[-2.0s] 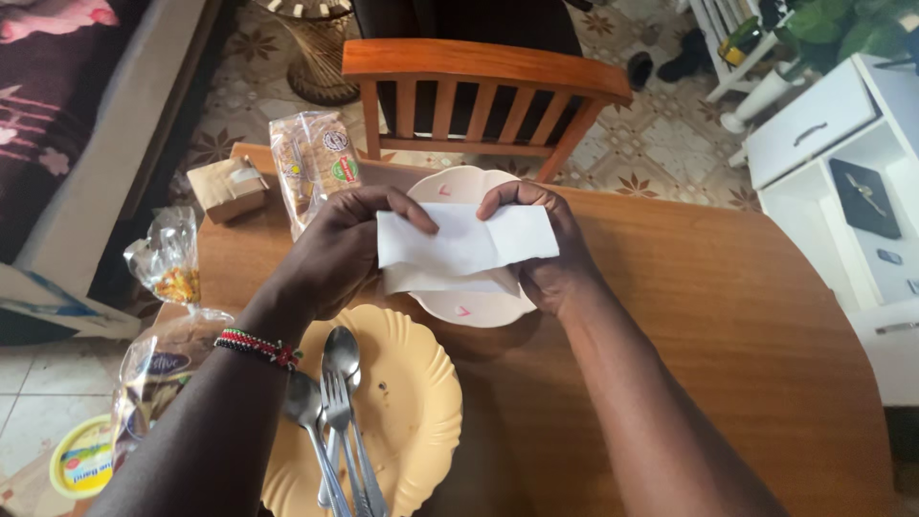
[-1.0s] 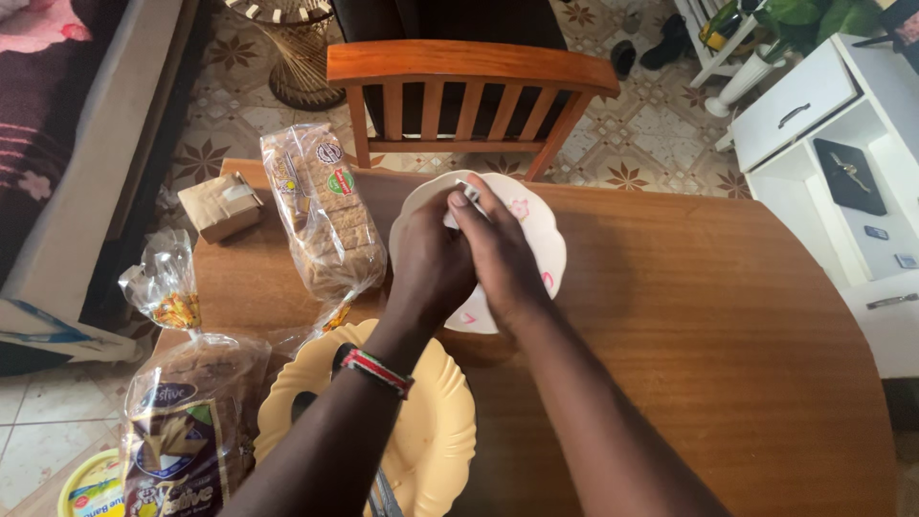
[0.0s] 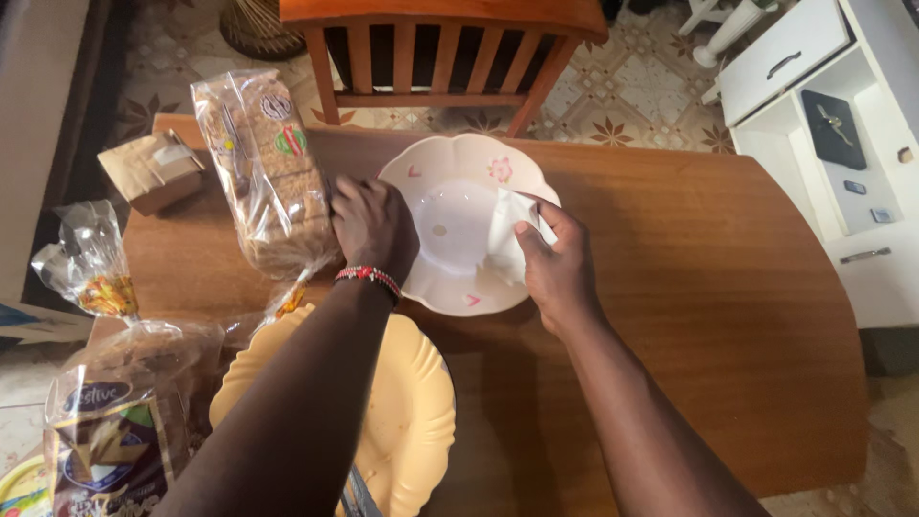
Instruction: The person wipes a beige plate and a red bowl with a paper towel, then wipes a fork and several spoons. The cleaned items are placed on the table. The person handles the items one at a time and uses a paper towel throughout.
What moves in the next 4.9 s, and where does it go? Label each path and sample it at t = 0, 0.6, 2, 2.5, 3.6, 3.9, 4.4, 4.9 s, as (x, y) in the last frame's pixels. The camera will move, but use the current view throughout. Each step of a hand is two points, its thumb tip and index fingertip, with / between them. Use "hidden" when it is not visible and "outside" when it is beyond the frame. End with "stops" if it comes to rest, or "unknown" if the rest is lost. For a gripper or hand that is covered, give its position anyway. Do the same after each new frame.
white paper towel: (513, 233) (507, 236) (442, 347) (444, 279) (367, 127) (286, 147) (379, 269) (370, 219)
beige plate with pink flowers: (467, 225) (455, 235) (603, 424) outside (269, 365) (193, 366) outside (26, 372)
left hand: (387, 212)/(369, 199) (355, 209)/(340, 197) (349, 268)/(339, 211) (270, 295)/(293, 230) (272, 194)/(323, 180) (236, 183)/(290, 167) (131, 181)/(198, 141) (191, 174)/(228, 122)
right hand: (518, 225)/(513, 205) (512, 235)/(503, 219) (448, 359)/(418, 323) (446, 289)/(426, 269) (361, 163)/(368, 160) (319, 212)/(311, 196) (373, 286)/(367, 278) (382, 213)/(419, 159)

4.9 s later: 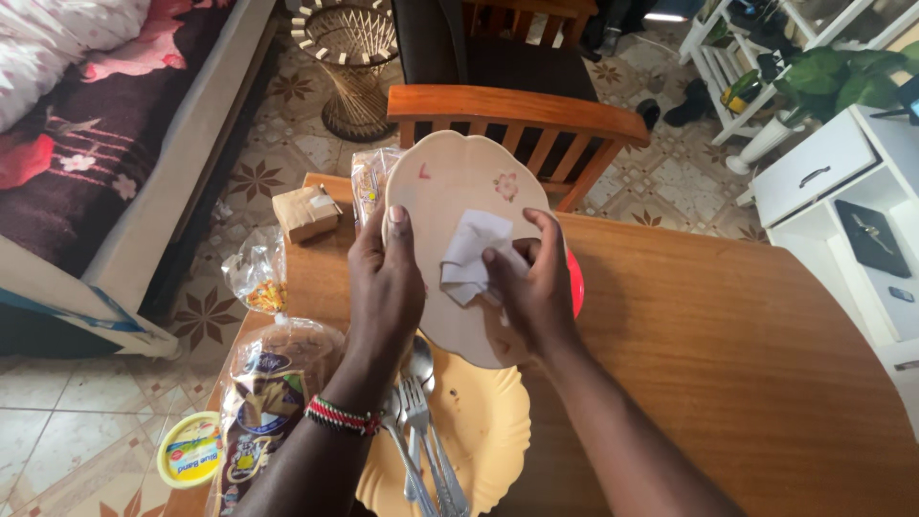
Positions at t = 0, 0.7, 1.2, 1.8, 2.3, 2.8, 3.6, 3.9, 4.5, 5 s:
white paper towel: (477, 257) (447, 213) (441, 201) (449, 156) (433, 271) (474, 159) (411, 258) (422, 314) (548, 234) (637, 260)
beige plate with pink flowers: (470, 247) (490, 234) (488, 233) (469, 230) (422, 212) (454, 220) (436, 212) (407, 200) (454, 181) (573, 203)
left hand: (397, 208)/(414, 180) (426, 207)/(443, 182) (414, 195)/(435, 191) (370, 172)/(411, 171) (328, 172)/(366, 174) (360, 165)/(391, 161) (344, 168)/(376, 158) (317, 159)/(348, 149) (393, 191)/(384, 159) (507, 201)/(513, 188)
right hand: (488, 252)/(516, 217) (457, 272)/(440, 225) (443, 253)/(431, 199) (447, 197)/(430, 165) (432, 305)/(413, 278) (476, 183)/(462, 161) (410, 291)/(405, 258) (427, 323)/(415, 296) (542, 228)/(554, 214) (632, 257)/(643, 246)

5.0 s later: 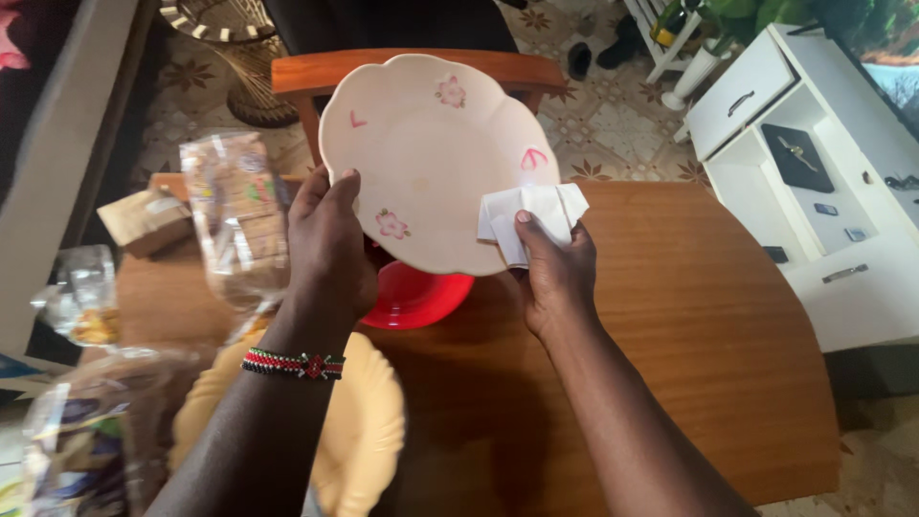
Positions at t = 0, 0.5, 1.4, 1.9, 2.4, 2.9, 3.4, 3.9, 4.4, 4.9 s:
white paper towel: (528, 218) (738, 249) (746, 286) (786, 299) (620, 224) (442, 251) (451, 277) (417, 248) (384, 258) (310, 216)
beige plate with pink flowers: (438, 164) (685, 198) (714, 241) (730, 246) stops
red plastic bowl: (414, 284) (414, 284) (414, 284) (414, 284) (414, 284) (414, 284) (420, 266) (415, 245) (419, 253) (364, 204)
left hand: (349, 172)/(362, 154) (628, 212)/(632, 195) (673, 250)/(661, 242) (658, 242)/(642, 231) (479, 216)/(462, 207) (333, 263)/(320, 276) (371, 284)/(358, 290) (357, 270)/(359, 256) (350, 234)/(345, 211) (245, 196)/(284, 182)
right hand: (519, 216)/(536, 202) (738, 243)/(742, 234) (745, 283)/(764, 286) (786, 288)/(795, 298) (622, 220)/(623, 207) (448, 257)/(442, 235) (457, 286)/(455, 262) (433, 260)/(420, 235) (384, 298)/(363, 243) (324, 256)/(304, 178)

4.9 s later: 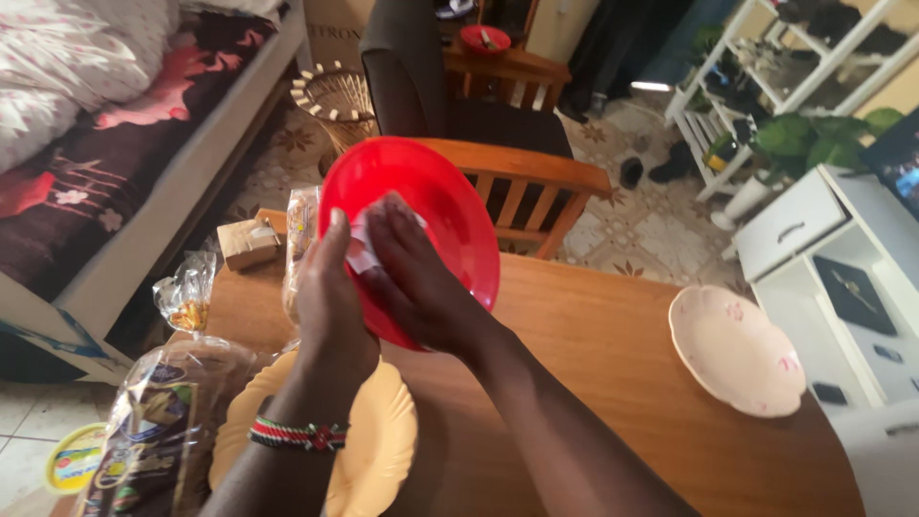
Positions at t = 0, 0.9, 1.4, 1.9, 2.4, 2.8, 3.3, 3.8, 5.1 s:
white paper towel: (369, 244) (314, 256) (321, 260) (391, 250) (327, 225) (394, 221) (318, 262) (362, 200) (301, 191)
red plastic bowl: (409, 241) (367, 234) (370, 227) (369, 243) (388, 237) (378, 246) (370, 238) (385, 251) (395, 256)
left hand: (330, 221)/(357, 217) (276, 189)/(311, 203) (265, 186)/(298, 176) (268, 196)/(303, 181) (293, 186)/(316, 185) (286, 189)/(318, 175) (270, 192)/(300, 185) (290, 198)/(324, 187) (275, 170)/(327, 202)
right hand: (372, 275)/(371, 217) (347, 296)/(299, 251) (350, 298)/(311, 259) (395, 265)/(372, 251) (322, 238)/(314, 217) (386, 230)/(389, 200) (341, 295)/(313, 273) (377, 221)/(354, 197) (293, 226)/(288, 191)

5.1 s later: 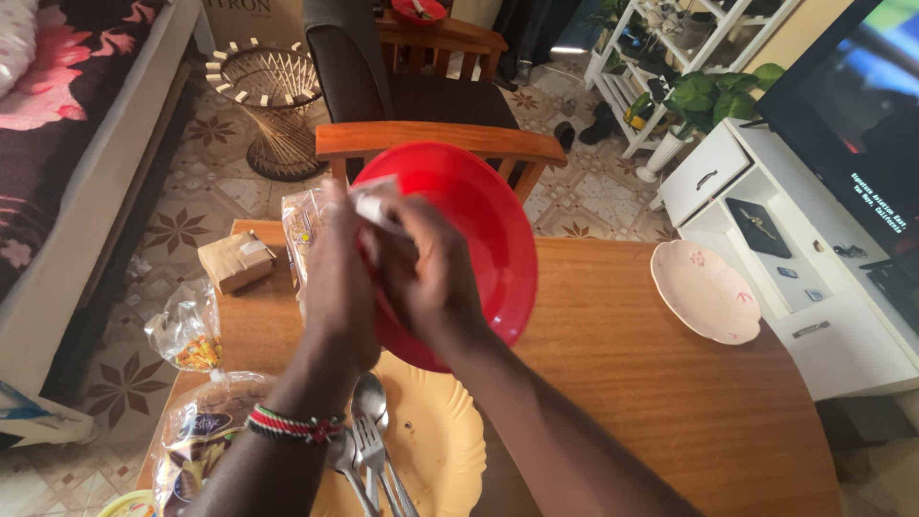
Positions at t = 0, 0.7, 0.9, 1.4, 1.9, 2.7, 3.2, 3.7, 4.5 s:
white paper towel: (378, 204) (433, 276) (404, 237) (442, 262) (389, 272) (387, 267) (463, 223) (449, 289) (458, 315)
red plastic bowl: (439, 256) (441, 262) (454, 257) (432, 265) (438, 253) (441, 259) (460, 274) (420, 262) (414, 257)
left hand: (332, 184)/(380, 210) (359, 219)/(387, 208) (373, 211)/(402, 213) (350, 213)/(379, 201) (350, 211)/(370, 203) (359, 210)/(381, 206) (391, 226)/(405, 206) (356, 213)/(372, 204) (334, 216)/(348, 217)
right hand: (372, 241)/(365, 206) (427, 284)/(428, 275) (398, 252)/(397, 243) (441, 275)/(432, 261) (390, 315)/(375, 285) (401, 285)/(379, 262) (452, 233)/(453, 217) (433, 315)/(424, 279) (455, 338)/(434, 305)

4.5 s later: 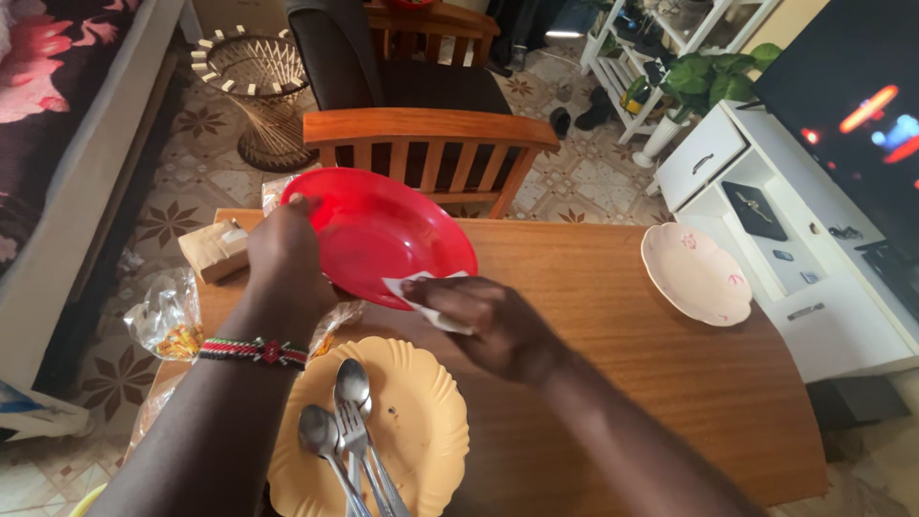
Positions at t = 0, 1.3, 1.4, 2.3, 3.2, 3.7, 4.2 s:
white paper towel: (429, 299) (633, 272) (662, 267) (698, 274) (697, 279) (677, 280) (680, 289)
red plastic bowl: (378, 238) (630, 257) (635, 261) (638, 261) (608, 262) (598, 267) (598, 267)
left hand: (302, 198)/(319, 200) (545, 239)/(542, 231) (553, 247)/(547, 243) (565, 264)/(564, 257) (537, 271)/(530, 269) (522, 284)/(510, 283) (630, 296)/(634, 278)
right hand: (427, 322)/(405, 288) (644, 276)/(638, 261) (673, 270)/(667, 255) (710, 273)/(703, 261) (711, 280)/(704, 264) (690, 282)/(683, 267) (692, 288)/(685, 278)

